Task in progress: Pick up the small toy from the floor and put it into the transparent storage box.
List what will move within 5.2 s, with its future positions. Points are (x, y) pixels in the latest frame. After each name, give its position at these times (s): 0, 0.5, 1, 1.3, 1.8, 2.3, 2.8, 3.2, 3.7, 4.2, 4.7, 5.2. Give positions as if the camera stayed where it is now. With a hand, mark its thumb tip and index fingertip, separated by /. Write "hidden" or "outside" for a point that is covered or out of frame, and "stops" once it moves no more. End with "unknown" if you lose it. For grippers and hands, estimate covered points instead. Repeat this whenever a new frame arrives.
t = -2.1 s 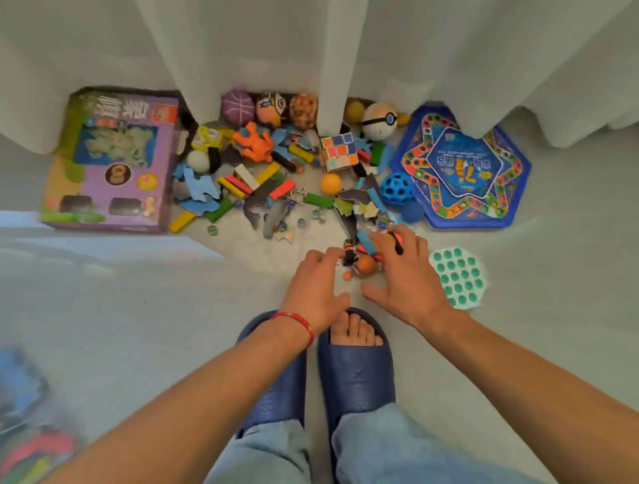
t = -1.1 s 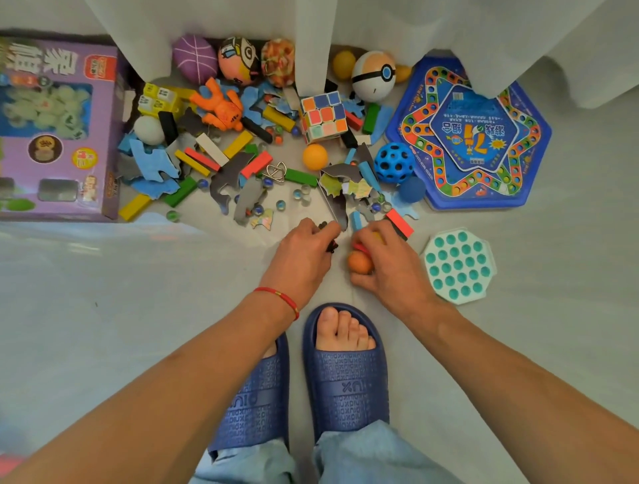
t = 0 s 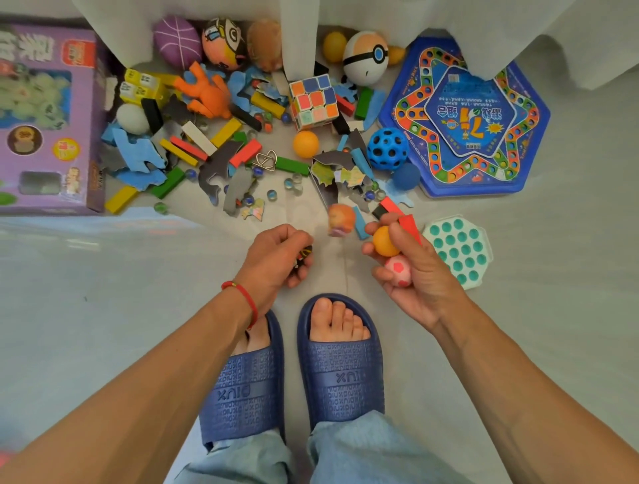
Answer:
small black figurine: (303, 256) (288, 230) (307, 244) (276, 228) (107, 305) hidden hidden hidden hidden hidden hidden hidden
orange-haired doll figure: (341, 219) (341, 219) (341, 219) (341, 219) (341, 219) (341, 219) (341, 219) (341, 219) (316, 219) (292, 219) (299, 235) hidden
orange ping-pong ball: (386, 240) (376, 238) (365, 221) (365, 230) (255, 267) hidden hidden hidden hidden hidden hidden hidden
small pink soccer ball: (398, 270) hidden hidden hidden (295, 295) hidden hidden hidden hidden hidden hidden hidden
light blue block: (359, 224) (359, 224) (359, 224) (352, 226) (106, 347) hidden hidden hidden hidden hidden hidden hidden
red block: (409, 229) (361, 239) (339, 207) (339, 207) (339, 207) (339, 207) (339, 207) (339, 207) (339, 207) (339, 207) (340, 209) (308, 197)
red and black blocks: (388, 209) (388, 209) (388, 209) (388, 209) (388, 209) (388, 209) (388, 209) (388, 209) (385, 211) (368, 226) hidden hidden
left hand: (310, 238)/(303, 246) (317, 229)/(287, 208) (320, 241)/(310, 240) (293, 227)/(294, 225) (101, 257)/(151, 247) unknown
right hand: (389, 223)/(379, 219) (359, 237)/(364, 218) (341, 223)/(364, 203) (351, 228)/(365, 219) (202, 239)/(207, 247) unknown

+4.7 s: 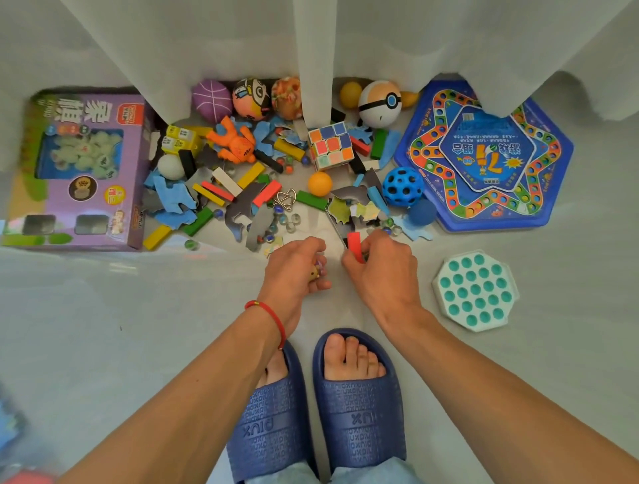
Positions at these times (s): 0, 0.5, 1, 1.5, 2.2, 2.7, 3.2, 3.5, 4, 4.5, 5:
orange-haired doll figure: (316, 271) hidden hidden hidden outside hidden hidden hidden hidden hidden hidden
red block: (355, 245) (325, 234) hidden hidden outside hidden hidden hidden hidden hidden hidden
green and dark puzzle pieces: (353, 206) (346, 204) (353, 202) (354, 210) (188, 273) hidden hidden hidden hidden hidden hidden
blue ball with holes: (403, 187) (403, 187) (403, 187) (403, 187) (403, 187) hidden hidden hidden (395, 186) (338, 229) (310, 263)
left hand: (323, 243)/(326, 249) (325, 219)/(328, 217) (346, 213)/(323, 193) (349, 223)/(329, 219) outside unknown
right hand: (350, 248)/(362, 252) (365, 221)/(366, 185) (373, 207)/(372, 187) (376, 214)/(369, 194) (126, 263)/(134, 281) unknown

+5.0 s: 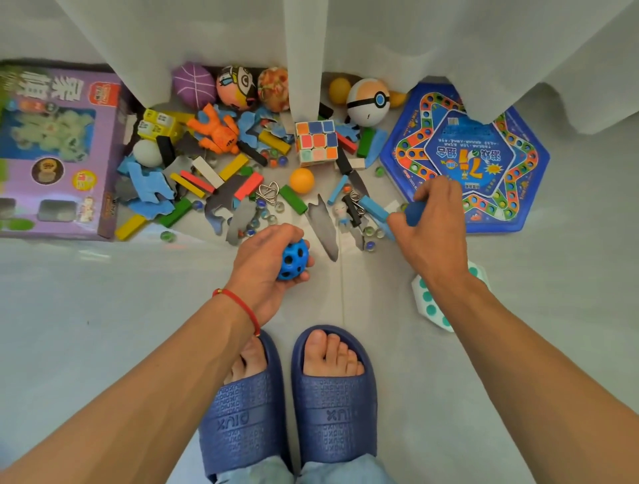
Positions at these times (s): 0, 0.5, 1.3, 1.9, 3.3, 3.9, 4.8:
blue ball with holes: (292, 259) (280, 274) hidden hidden hidden hidden hidden
dark blue round toy: (415, 213) (242, 289) hidden hidden hidden hidden hidden
grey shark-shaped piece: (323, 229) (323, 229) (323, 229) (323, 229) (312, 255) (312, 264) (314, 269)
light blue puzzle piece: hidden (391, 231) (391, 231) (391, 231) hidden (372, 237) (373, 241)
right hand: (400, 213)/(416, 198) (394, 199)/(399, 201) unknown

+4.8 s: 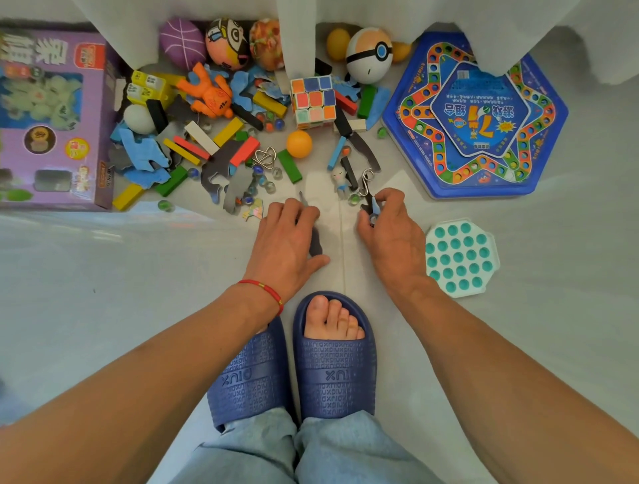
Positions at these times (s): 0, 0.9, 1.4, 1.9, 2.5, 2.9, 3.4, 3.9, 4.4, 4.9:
grey shark-shaped piece: (313, 237) (305, 238) (307, 268) (309, 267) (311, 266) hidden hidden hidden hidden outside
light blue puzzle piece: (374, 208) (375, 214) (392, 216) (466, 245) (392, 224) (380, 194) (369, 205) (372, 212) (368, 202) (324, 289)
green glass marble: (354, 200) (354, 200) (354, 200) (354, 200) hidden hidden hidden hidden hidden (3, 390)
metal ring puzzle: (365, 182) (365, 182) (365, 182) (365, 182) (365, 182) (365, 182) (347, 201) (347, 204) (346, 208) hidden
left hand: (327, 259)/(314, 215) (314, 239)/(305, 210) (333, 229)/(336, 197) (359, 247)/(380, 226) (325, 227)/(333, 218) (330, 204)/(337, 202) (323, 205)/(314, 201) (274, 189)/(262, 168) (308, 198)/(297, 209) (49, 311)/(59, 333)
right hand: (364, 208)/(381, 198) (369, 224)/(389, 226) (384, 217)/(389, 217) (463, 241)/(447, 240) (387, 235)/(391, 224) (364, 192)/(368, 177) (347, 206)/(364, 191) (360, 209)/(371, 208) (355, 195)/(363, 192) (293, 228)/(290, 248)

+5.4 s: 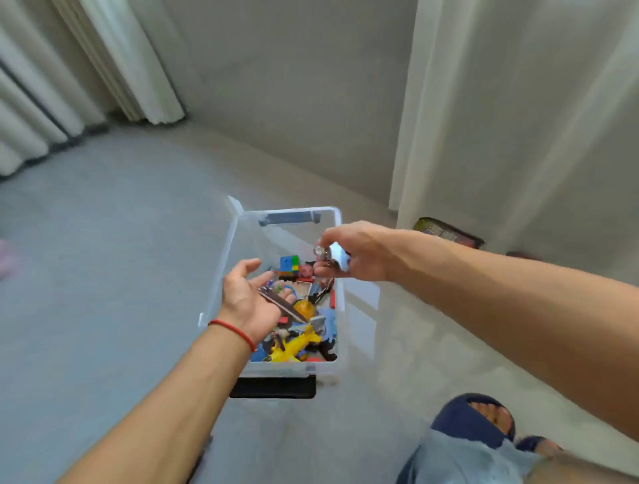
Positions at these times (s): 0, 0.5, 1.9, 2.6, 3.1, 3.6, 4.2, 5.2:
bunch of blue puzzle pieces: (465, 293) (465, 293) (466, 298) (469, 293) (449, 292) (446, 290) (373, 275) (325, 323)
bunch of colored blocks: hidden hidden (488, 298) (516, 297) (498, 297) (481, 297) (447, 269) hidden
left hand: (264, 262)/(283, 273) (314, 251)/(316, 251) (465, 308)/(472, 287) (463, 287)/(465, 280) (450, 296)/(448, 289) (452, 298)/(451, 288) (373, 282)/(376, 274) (434, 305)/(439, 297)
right hand: (321, 250)/(320, 246) (384, 244)/(384, 251) (492, 306)/(498, 293) (502, 294)/(502, 291) (477, 316)/(475, 303) (482, 298)/(486, 297) (434, 260)/(424, 260) (496, 296)/(493, 296)

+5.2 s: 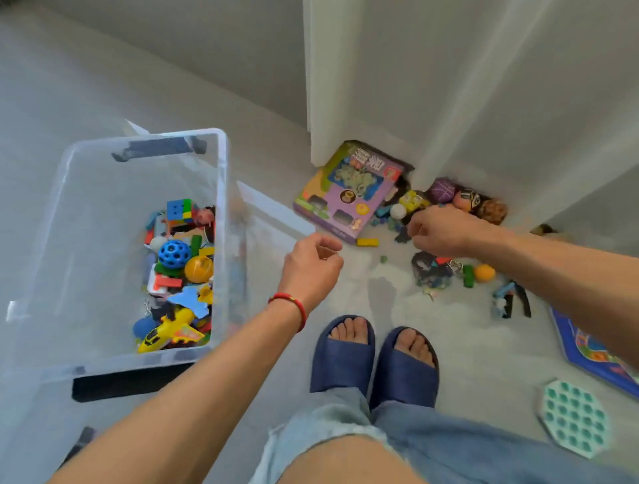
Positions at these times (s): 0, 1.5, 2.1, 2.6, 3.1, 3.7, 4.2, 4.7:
orange toy tiger: hidden (383, 261) (373, 278) (168, 268) (218, 321) (218, 321) (218, 321) hidden
yellow block: (367, 242) (400, 266) (390, 289) hidden hidden hidden hidden hidden
white-edged Rubik's cube: (507, 252) (507, 252) (493, 253) (274, 203) (146, 269) (146, 269) hidden hidden
grey puzzle pieces with red block: (431, 268) (431, 268) (431, 268) (431, 268) (431, 268) (431, 268) (436, 259) (434, 255)
left hand: (337, 258)/(344, 247) (411, 235)/(416, 238) (405, 248)/(408, 243) (109, 244)/(121, 246) (155, 257)/(161, 240) (414, 283)/(416, 275) (437, 277)/(427, 250) (430, 261)/(428, 250)
right hand: (413, 237)/(411, 236) (415, 241)/(427, 228) (517, 243)/(517, 248) (208, 168)/(216, 197) (264, 222)/(272, 233) (455, 298)/(464, 280) (433, 272)/(432, 243) (446, 264)/(440, 245)

